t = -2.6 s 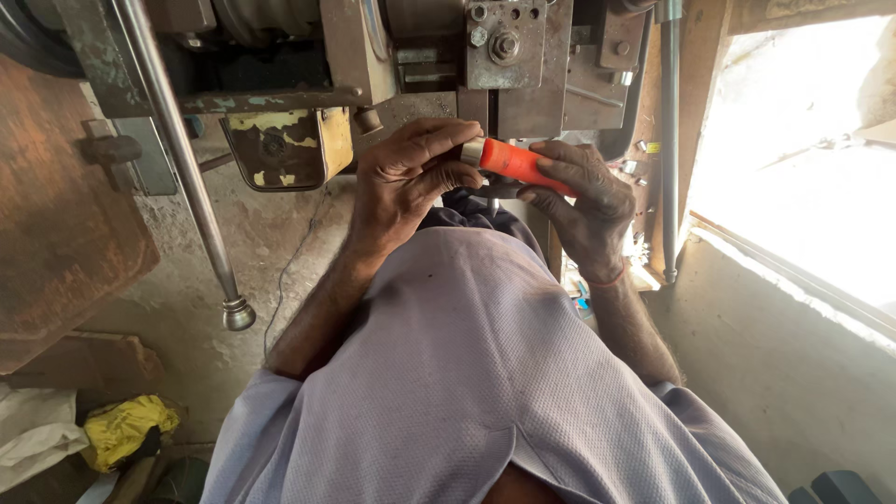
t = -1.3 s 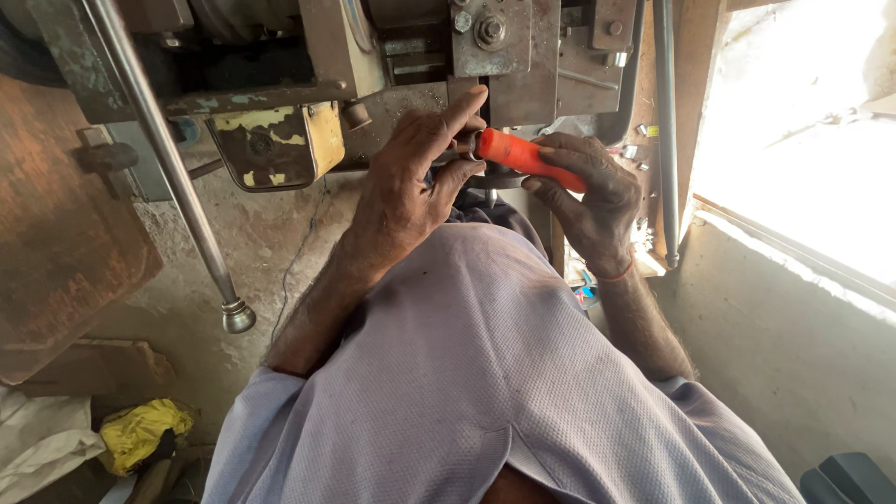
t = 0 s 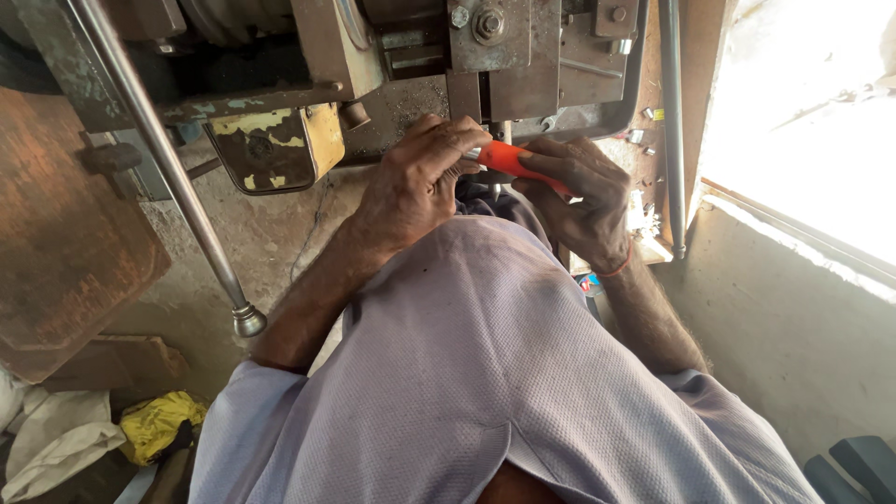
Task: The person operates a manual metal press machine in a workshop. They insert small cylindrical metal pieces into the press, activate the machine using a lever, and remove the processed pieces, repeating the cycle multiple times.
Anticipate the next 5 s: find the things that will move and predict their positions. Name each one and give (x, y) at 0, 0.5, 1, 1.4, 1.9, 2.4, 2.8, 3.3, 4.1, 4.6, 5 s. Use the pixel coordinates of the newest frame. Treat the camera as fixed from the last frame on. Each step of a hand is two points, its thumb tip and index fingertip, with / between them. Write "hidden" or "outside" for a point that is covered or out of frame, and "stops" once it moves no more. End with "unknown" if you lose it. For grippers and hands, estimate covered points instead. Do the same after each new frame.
orange-handled deburring tool: (521, 164) (519, 162) (528, 170) (527, 170) (526, 167) (519, 178) (518, 179) (517, 188) (517, 203) (533, 191) (572, 175)
small metal ring: (472, 151) (469, 147) (471, 157) (470, 156) (477, 165) (473, 177) (472, 180) (468, 182) (475, 197) (489, 183) (451, 169)
left hand: (464, 162)/(487, 135) (474, 157)/(481, 133) (451, 170)/(483, 139) (481, 171)/(488, 135) (488, 185)/(479, 114) (486, 204)/(482, 164) (485, 204)/(479, 166) (481, 207)/(480, 170) (482, 215)/(485, 185) (497, 211)/(495, 167) (462, 184)/(459, 154)
right hand: (511, 187)/(524, 157) (516, 187)/(531, 159) (521, 193)/(530, 162) (518, 189)/(528, 160) (520, 185)/(537, 159) (514, 202)/(531, 174) (517, 199)/(527, 173) (513, 205)/(535, 183) (509, 218)/(536, 197) (526, 206)/(547, 189) (563, 189)/(587, 171)

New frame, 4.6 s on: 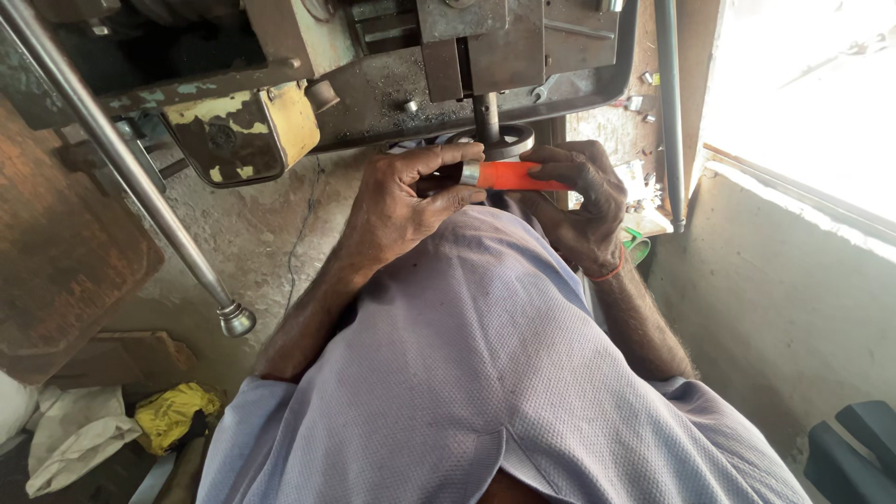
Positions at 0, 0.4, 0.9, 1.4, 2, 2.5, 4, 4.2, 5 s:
orange-handled deburring tool: (521, 176) (563, 157) (585, 144) (566, 117) (557, 94) hidden hidden hidden hidden
small metal ring: (469, 172) (426, 160) (436, 177) (452, 169) (437, 162) (419, 156) (434, 93) stops
left hand: (482, 200)/(479, 153) (442, 173)/(437, 142) (421, 196)/(439, 150) (453, 190)/(428, 162) (440, 176)/(447, 173) (412, 158)/(415, 165) (389, 116)/(378, 106) (377, 141)/(371, 132) (328, 210)/(323, 201)
right hand: (514, 192)/(535, 174) (553, 173)/(578, 152) (597, 134)/(572, 137) (564, 114)/(559, 116) (544, 92)/(564, 84) (587, 86)/(592, 83) outside outside outside

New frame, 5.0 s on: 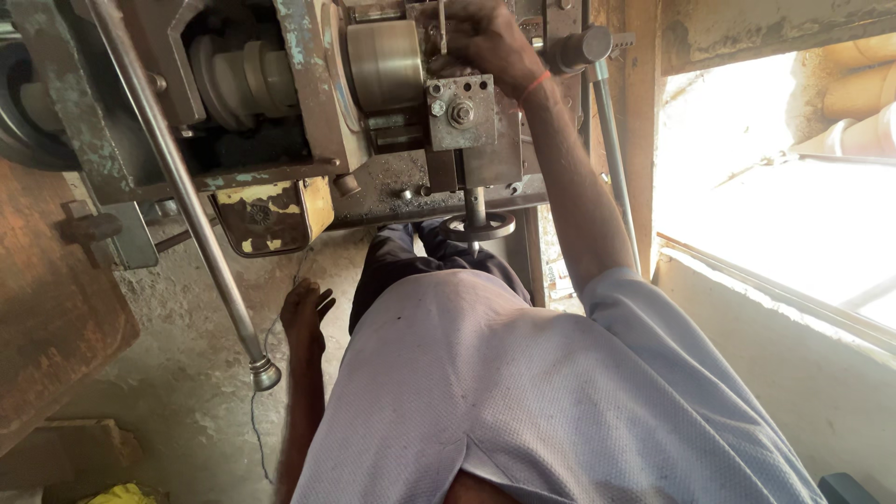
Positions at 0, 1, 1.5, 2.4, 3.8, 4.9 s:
long steel lever with knob: (179, 182) (197, 129) (100, 192) (39, 144) (12, 143) (14, 146)
cross slide with handwheel: (472, 162) (472, 162) (472, 162) (471, 161) (467, 152) (457, 144)
left hand: (315, 285)/(310, 276) (268, 322)/(225, 321) (54, 372)/(38, 369) outside outside outside
right hand: (446, 34)/(429, 14) (514, 53)/(526, 23) (534, 193)/(530, 195) (445, 227)/(456, 230) (481, 245)/(473, 254) (523, 214)/(484, 230)

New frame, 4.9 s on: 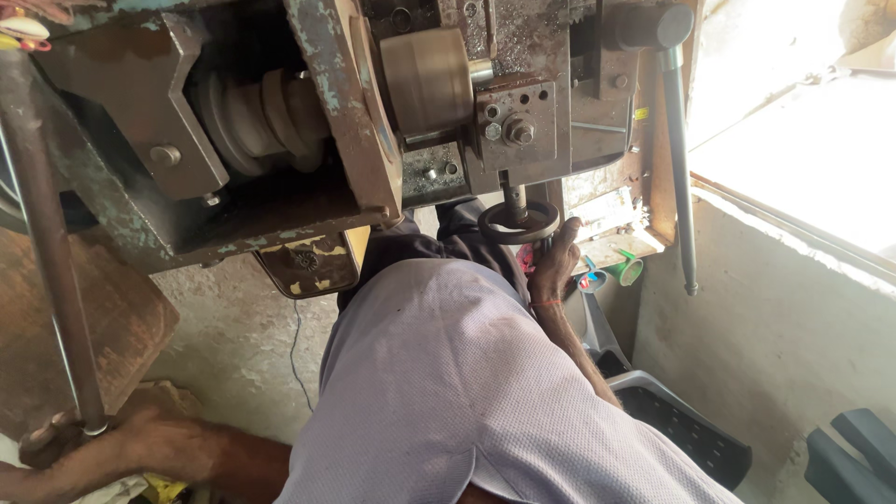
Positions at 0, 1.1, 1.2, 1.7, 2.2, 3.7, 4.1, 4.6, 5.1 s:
long steel lever with knob: (49, 238) (50, 270) (48, 268) (61, 361) (87, 336) (39, 254) (34, 256) (38, 249) (32, 249)
cross slide with handwheel: (515, 158) (516, 165) (516, 164) (515, 182) (506, 181) (518, 171) (516, 158) stops
left hand: (9, 489)/(40, 443) (14, 476)/(52, 431) (18, 470)/(55, 427) (28, 463)/(66, 423) (51, 468)/(87, 430) (14, 469)/(56, 434) (10, 472)/(51, 437) outside/(38, 441) outside/(28, 448)
right hand: (581, 223)/(535, 232) (579, 206)/(543, 230) (545, 223)/(528, 243) (512, 256)/(502, 256) (520, 225)/(524, 211) (523, 229)/(520, 220) (555, 213)/(525, 236) (584, 210)/(552, 240) (587, 201)/(539, 221)

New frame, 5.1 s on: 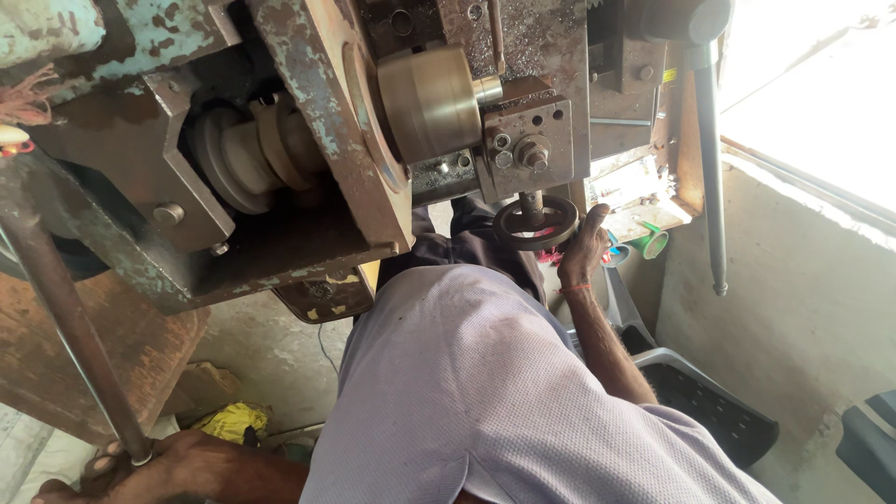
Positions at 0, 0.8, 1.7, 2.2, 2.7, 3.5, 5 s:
left hand: outside/(84, 480) outside/(74, 488) outside/(41, 490) stops
right hand: (608, 209)/(558, 224) (553, 246)/(541, 241) (555, 248)/(545, 230) (585, 230)/(545, 244) (600, 218)/(557, 241) (516, 231)/(513, 226) (593, 223)/(547, 236)

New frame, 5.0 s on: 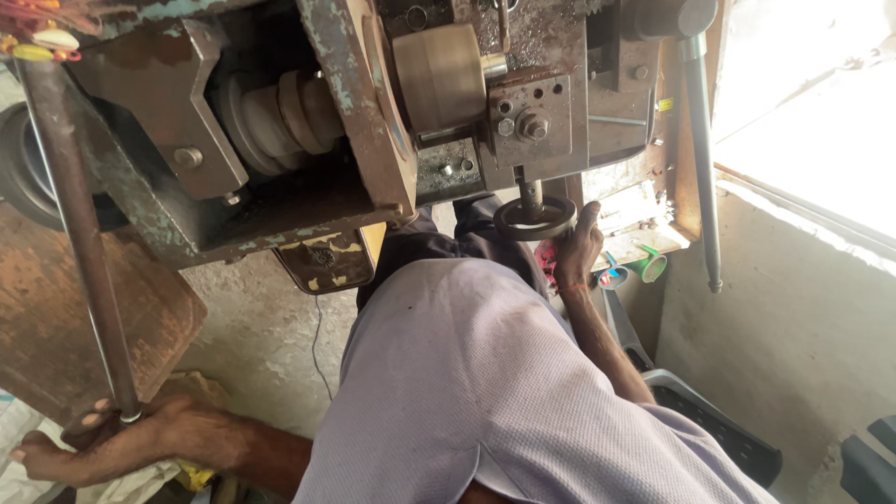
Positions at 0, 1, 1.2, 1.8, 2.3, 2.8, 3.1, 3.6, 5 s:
long steel lever with knob: (81, 235) (89, 229) (87, 231) (101, 231) (86, 231) stops
left hand: (40, 462)/(39, 426) (50, 460)/(46, 426) (48, 459)/(52, 421) (72, 457)/(80, 420) (36, 457)/(58, 428) (46, 459)/(41, 425) (47, 458)/(43, 421) (48, 457)/(49, 422) (41, 460)/(44, 423)
right hand: (599, 205)/(553, 222) (554, 222)/(539, 236) (515, 214)/(512, 214) (540, 222)/(532, 211) (523, 226)/(521, 217) (597, 203)/(553, 220) (601, 199)/(558, 210) (597, 201)/(557, 212) (530, 218)/(529, 210)

